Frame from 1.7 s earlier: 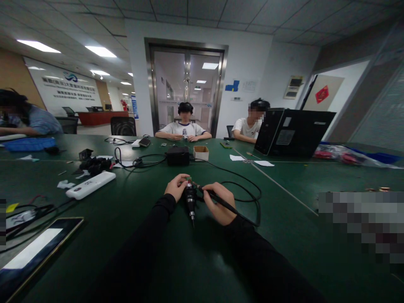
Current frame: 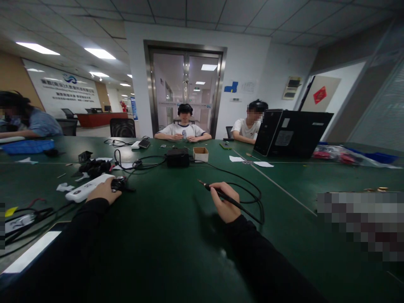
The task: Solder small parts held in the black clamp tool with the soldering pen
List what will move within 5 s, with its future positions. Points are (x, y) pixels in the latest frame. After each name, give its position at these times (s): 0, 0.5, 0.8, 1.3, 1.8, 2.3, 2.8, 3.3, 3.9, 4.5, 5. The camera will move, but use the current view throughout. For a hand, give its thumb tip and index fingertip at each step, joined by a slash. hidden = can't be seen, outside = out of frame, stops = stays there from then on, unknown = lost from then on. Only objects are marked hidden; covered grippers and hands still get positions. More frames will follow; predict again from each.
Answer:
black soldering pen: (218, 192) (218, 191) (217, 193) (217, 191) (215, 187) (216, 189) (208, 194) (205, 197) stops
black clamp tool with metal tip: (119, 185) (111, 186) (113, 186) (161, 195) (187, 201) stops
left hand: (121, 190)/(114, 180) (111, 190)/(103, 180) (113, 190)/(104, 180) (168, 201)/(159, 184) (196, 202)/(184, 185) (185, 180)/(185, 186) (184, 184)/(184, 179) stops
right hand: (213, 188)/(210, 190) (213, 187)/(209, 189) (212, 188)/(209, 190) (212, 188)/(209, 189) (211, 186)/(209, 183) (210, 189)/(210, 186) (205, 194)/(201, 187) (200, 198)/(196, 192) stops

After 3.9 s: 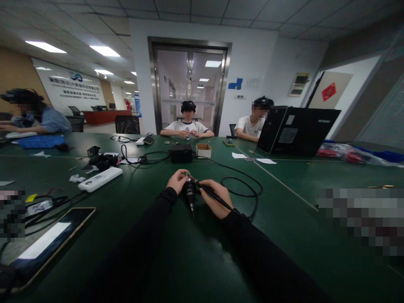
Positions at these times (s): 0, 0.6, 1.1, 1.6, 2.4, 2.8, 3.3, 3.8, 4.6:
black soldering pen: (207, 190) (207, 189) (207, 189) (209, 189) (206, 189) (208, 189) (207, 189) (214, 185) (214, 184)
black clamp tool with metal tip: (191, 193) (191, 193) (191, 193) (191, 193) (191, 193) (191, 193) (191, 193) (191, 193) (150, 178)
left hand: (187, 177)/(188, 173) (187, 178)/(187, 173) (187, 178)/(187, 173) (186, 178)/(187, 173) (186, 178)/(188, 173) (186, 178)/(187, 173) (186, 178)/(187, 173) (186, 177)/(184, 175) (152, 185)/(150, 172)
right hand: (202, 190)/(198, 185) (202, 189)/(199, 184) (201, 190)/(198, 186) (203, 189)/(201, 185) (202, 190)/(199, 186) (204, 189)/(201, 185) (203, 190)/(200, 186) (210, 185)/(208, 182) (209, 184)/(208, 182)

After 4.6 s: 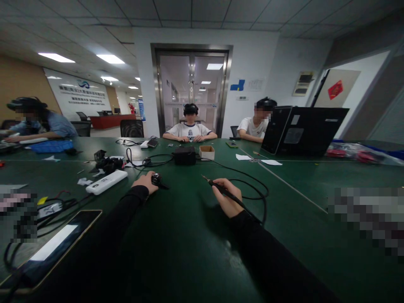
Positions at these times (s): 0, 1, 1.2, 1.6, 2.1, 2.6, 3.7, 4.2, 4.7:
black clamp tool with metal tip: (155, 181) (160, 188) (161, 190) (196, 197) stops
right hand: (214, 187)/(213, 184) (213, 188)/(211, 184) (214, 187)/(212, 184) (218, 185)/(217, 182) (216, 185)/(215, 181) (210, 190)/(206, 187) stops

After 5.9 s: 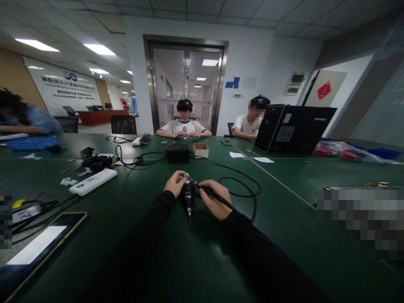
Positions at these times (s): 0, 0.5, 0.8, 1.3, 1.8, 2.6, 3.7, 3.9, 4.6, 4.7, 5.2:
black soldering pen: (207, 190) (210, 188) (211, 188) (211, 187) (212, 187) (214, 186) stops
black clamp tool with metal tip: (188, 195) (188, 195) (188, 195) (188, 195) (188, 195) (190, 196) (124, 181) (117, 180) (188, 197) stops
left hand: (186, 180)/(186, 175) (185, 179)/(186, 177) (183, 180)/(185, 177) (180, 179)/(180, 179) (178, 182)/(181, 176) (197, 199)/(187, 180) unknown
right hand: (202, 190)/(199, 187) (206, 188)/(203, 185) (207, 188)/(203, 185) (207, 188)/(203, 185) (208, 187)/(204, 184) stops

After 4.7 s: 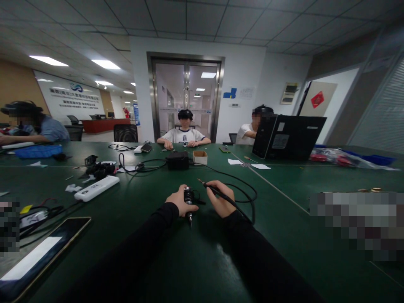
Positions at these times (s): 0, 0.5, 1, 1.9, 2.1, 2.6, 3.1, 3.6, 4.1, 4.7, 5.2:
black soldering pen: (213, 189) (210, 190) (209, 190) (204, 195) (205, 194) (204, 195) (205, 195) (204, 195) (207, 195) (206, 194) (211, 191)
left hand: (197, 206)/(186, 187) (187, 184)/(188, 187) (185, 186)/(186, 184) (185, 187)/(184, 182) (184, 187)/(184, 183) (184, 187)/(184, 183) (184, 186)/(184, 182) (183, 187)/(184, 182) (184, 187)/(184, 182) (184, 187)/(185, 183) (190, 189)/(185, 187)
right hand: (209, 188)/(206, 187) (207, 189)/(204, 187) (205, 190)/(202, 188) (201, 194)/(197, 191) (201, 194)/(197, 191) (201, 195)/(197, 191) (201, 194)/(198, 191) (201, 195)/(197, 192) (202, 195)/(198, 192) (202, 195)/(198, 193) (207, 189)/(205, 188)

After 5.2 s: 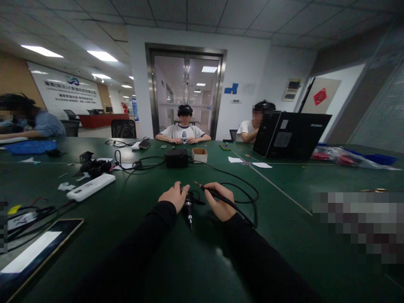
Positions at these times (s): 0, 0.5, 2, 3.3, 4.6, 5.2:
black soldering pen: (212, 192) (213, 190) (211, 192) (211, 192) (204, 195) (203, 195)
black clamp tool with metal tip: (188, 205) (173, 193) (132, 187) (185, 203) stops
left hand: (189, 188)/(184, 186) (171, 202)/(170, 184) (143, 190)/(131, 182) (185, 181)/(185, 187) (183, 183)/(181, 179) (184, 184)/(185, 180)
right hand: (208, 190)/(205, 189) (209, 189)/(206, 188) (207, 191)/(204, 189) (207, 191)/(204, 189) (199, 193)/(194, 189) (198, 195)/(193, 191)

